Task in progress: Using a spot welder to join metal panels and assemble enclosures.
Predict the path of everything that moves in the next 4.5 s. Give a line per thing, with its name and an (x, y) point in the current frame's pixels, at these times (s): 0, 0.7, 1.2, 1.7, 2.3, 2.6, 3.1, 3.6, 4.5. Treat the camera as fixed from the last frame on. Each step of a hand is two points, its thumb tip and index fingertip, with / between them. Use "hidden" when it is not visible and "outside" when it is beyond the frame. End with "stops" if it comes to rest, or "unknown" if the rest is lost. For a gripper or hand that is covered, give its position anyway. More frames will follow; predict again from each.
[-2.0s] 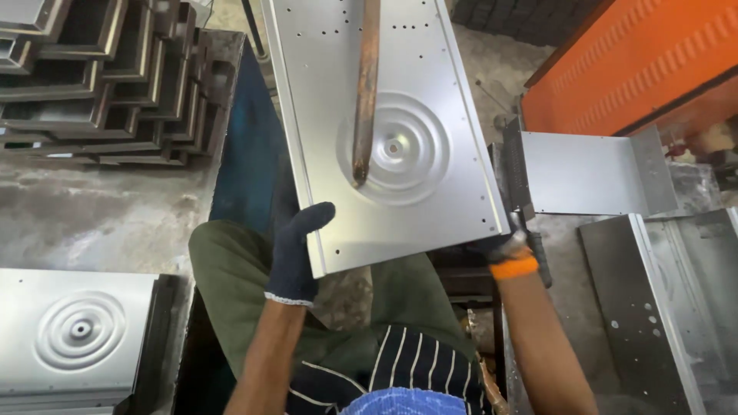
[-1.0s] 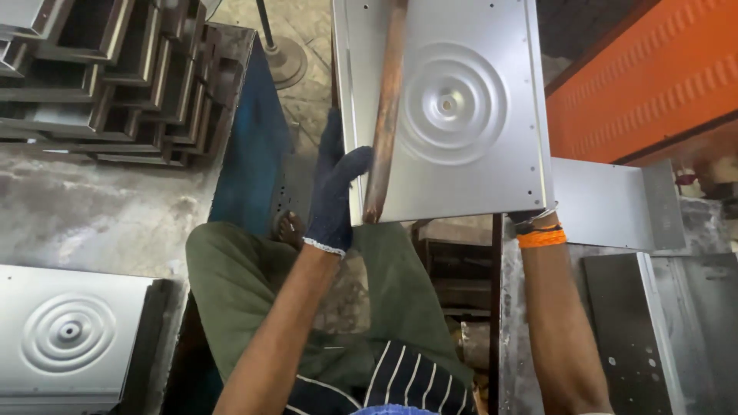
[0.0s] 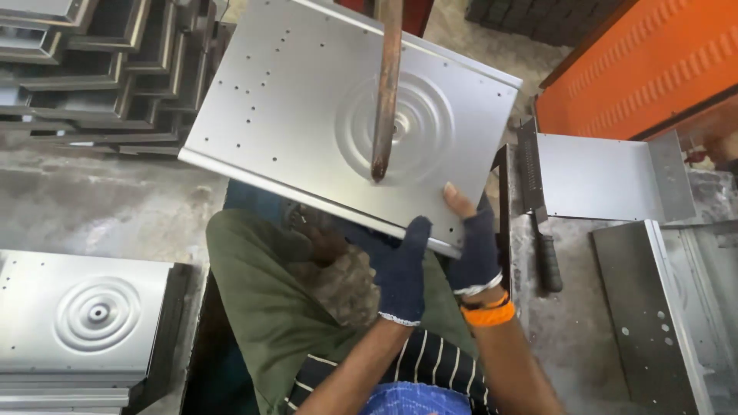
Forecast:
steel enclosure with embossed rings: (352, 121) (395, 125) (469, 111) (478, 119) (500, 107) (495, 108) (438, 111) (388, 100) (288, 110)
left hand: (421, 226)/(354, 207) (253, 166)/(252, 142) (343, 149)/(328, 119) (353, 163)/(339, 134) (430, 214)/(355, 133) (419, 212)/(352, 130) (364, 216)/(304, 146) (302, 196)/(250, 134) (199, 222)/(154, 175)
right hand: (454, 191)/(441, 173) (493, 200)/(513, 175) (589, 162)/(572, 160) (597, 158)/(575, 156) (624, 142)/(597, 131) (611, 146)/(588, 144) (567, 145)/(543, 133) (511, 136)/(489, 122) (415, 145)/(401, 114)

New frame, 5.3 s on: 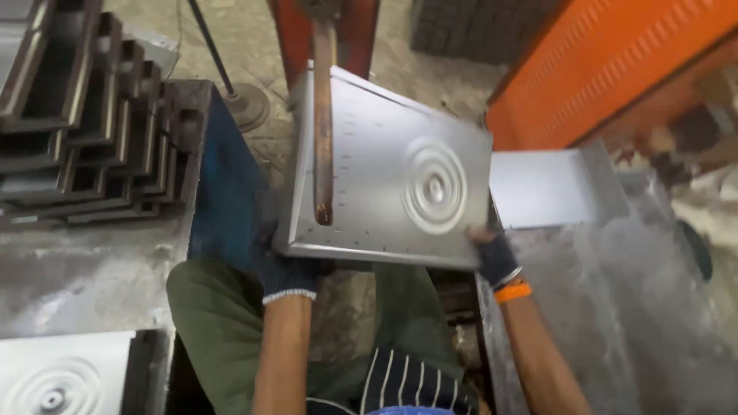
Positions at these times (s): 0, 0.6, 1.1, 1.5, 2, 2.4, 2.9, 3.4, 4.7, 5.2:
steel enclosure with embossed rings: (390, 173) (346, 207) (367, 212) (377, 210) (375, 196) (359, 195) (365, 223) (342, 333) (266, 207) (270, 191)
left hand: (269, 226)/(288, 209) (295, 149)/(299, 161) (302, 151)/(307, 174) (308, 154)/(316, 164) (302, 134)/(309, 152) (298, 137)/(305, 149) (299, 147)/(307, 166) (235, 305)/(236, 286) (293, 161)/(270, 193) (301, 156)/(275, 190)
right hand: (470, 230)/(464, 221) (355, 160)/(374, 177) (364, 166)/(385, 187) (371, 163)/(396, 184) (364, 149)/(381, 173) (362, 147)/(384, 167) (365, 167)/(387, 182) (482, 231)/(473, 265) (357, 159)/(345, 171) (359, 152)/(358, 174)

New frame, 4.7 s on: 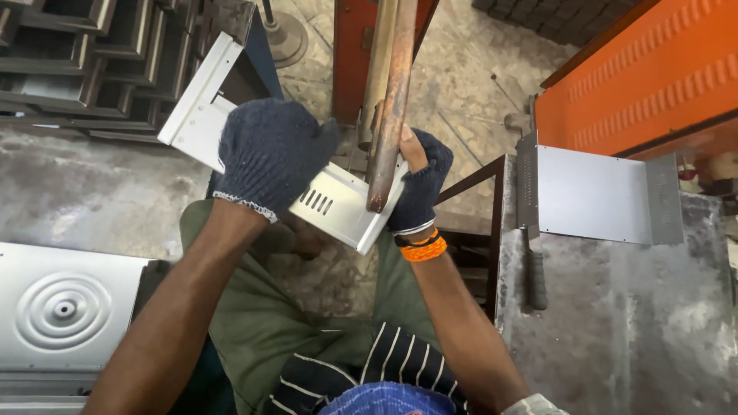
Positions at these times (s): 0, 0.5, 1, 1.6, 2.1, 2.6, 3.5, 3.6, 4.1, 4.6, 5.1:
steel enclosure with embossed rings: (306, 184) (314, 145) (332, 142) (318, 127) (453, 292) outside (735, 360) outside (636, 351) stops
steel panel with embossed rings: (63, 309) (63, 309) (63, 309) (63, 309) (63, 309) (63, 309) (63, 309) (63, 309) (24, 320) outside outside
left hand: (335, 124)/(303, 156) (343, 118)/(308, 152) (365, 95)/(334, 120) (370, 94)/(336, 114) (367, 165)/(334, 192) outside (566, 313)/(560, 300) (523, 287)/(517, 277) (150, 292)/(129, 295) (111, 356)/(87, 383) outside
right hand: (408, 133)/(391, 143) (412, 124)/(404, 149) (432, 105)/(419, 133) (430, 118)/(421, 142) (495, 130)/(440, 148) outside (624, 264)/(654, 261) (571, 244)/(586, 237) (248, 359)/(243, 333) (238, 346)/(233, 322) (62, 321)/(19, 314)

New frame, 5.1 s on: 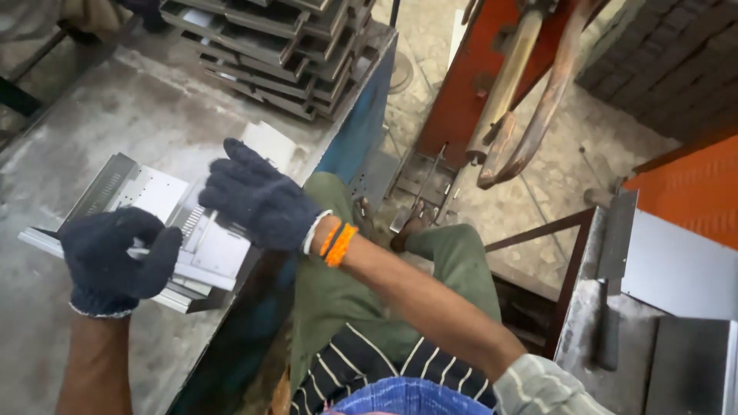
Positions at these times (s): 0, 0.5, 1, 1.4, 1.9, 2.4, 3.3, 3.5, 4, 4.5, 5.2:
steel panel with embossed rings: (173, 231) (342, 141) outside (625, 141) (575, 98) (560, 97) (563, 108) (573, 113) (576, 112) (557, 98) (531, 118)
narrow steel side panel with holes: hidden hidden outside outside outside outside outside (428, 26) (335, 210) (378, 253) (409, 161)
left hand: (175, 223)/(159, 234) (200, 197)/(155, 210) (616, 271)/(614, 251) (505, 239)/(507, 230) (469, 200)/(473, 206) (437, 175)/(442, 205) (364, 94)/(363, 95) (403, 131)/(399, 136) (274, 122)/(272, 107) (373, 196)/(369, 185) (386, 141)/(384, 141)
right hand: (223, 212)/(205, 194) (336, 233)/(388, 162) (675, 292)/(646, 260) (532, 249)/(539, 229) (472, 226)/(478, 211) (471, 218)/(473, 206) (470, 222)/(476, 208) (482, 217)/(478, 203) (484, 218)/(473, 205) (481, 213)/(477, 200) (460, 276)/(473, 258)

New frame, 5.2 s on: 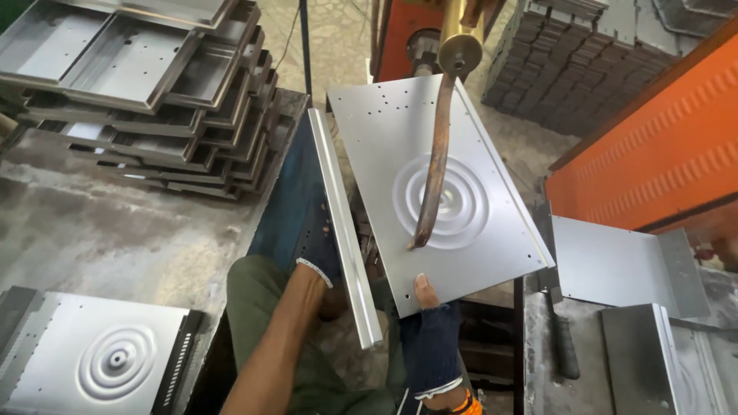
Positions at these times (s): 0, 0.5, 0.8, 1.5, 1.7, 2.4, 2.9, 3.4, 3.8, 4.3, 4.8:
steel panel with embossed rings: (432, 187) (430, 184) (428, 185) (434, 180) (440, 183) (456, 159) (467, 149) (444, 182) (405, 187) (399, 186) (473, 189)
narrow steel side panel with holes: (344, 228) (348, 202) (352, 199) (375, 188) (387, 191) (393, 159) (398, 145) (380, 201) (374, 241) (377, 248) (471, 264)
left hand: (323, 202)/(321, 205) (323, 182)/(345, 180) (326, 171)/(355, 166) (386, 216)/(380, 190) (393, 215)/(377, 173) (408, 179)/(392, 141) (419, 160)/(396, 125) (402, 227)/(399, 203) (399, 256)/(346, 241) (290, 191)/(237, 174) (362, 195)/(356, 172)
right hand: (419, 327)/(427, 305) (417, 285)/(417, 273) (412, 292)/(414, 275) (418, 287)/(424, 269) (449, 300)/(453, 277) (548, 209)/(522, 197) (547, 198)/(529, 189) (544, 199)/(532, 183) (541, 241)/(523, 224) (489, 242)/(475, 228) (568, 237)/(559, 232)

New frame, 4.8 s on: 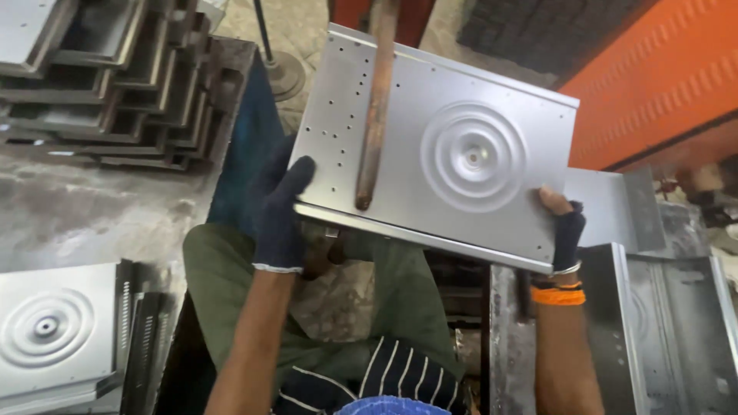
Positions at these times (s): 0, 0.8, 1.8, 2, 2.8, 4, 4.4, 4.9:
steel panel with embossed rings: (438, 148) (483, 158) (494, 136) (470, 131) (423, 136) (302, 135) (293, 142) (299, 138)
narrow steel side panel with holes: (421, 239) (474, 246) (485, 227) (465, 220) (420, 226) (291, 224) (288, 232) (296, 230)
left hand: (308, 163)/(303, 136) (356, 182)/(347, 160) (412, 233)/(356, 155) (394, 234)/(340, 154) (342, 224)/(292, 163) (217, 231)/(163, 161) (212, 236)/(164, 169) (219, 241)/(172, 170)
right hand: (544, 195)/(537, 190) (588, 181)/(575, 177) (596, 170)/(587, 165) (584, 155)/(565, 152) (538, 149)/(513, 141) (414, 153)/(405, 127) (402, 154)/(403, 129) (420, 154)/(410, 126)

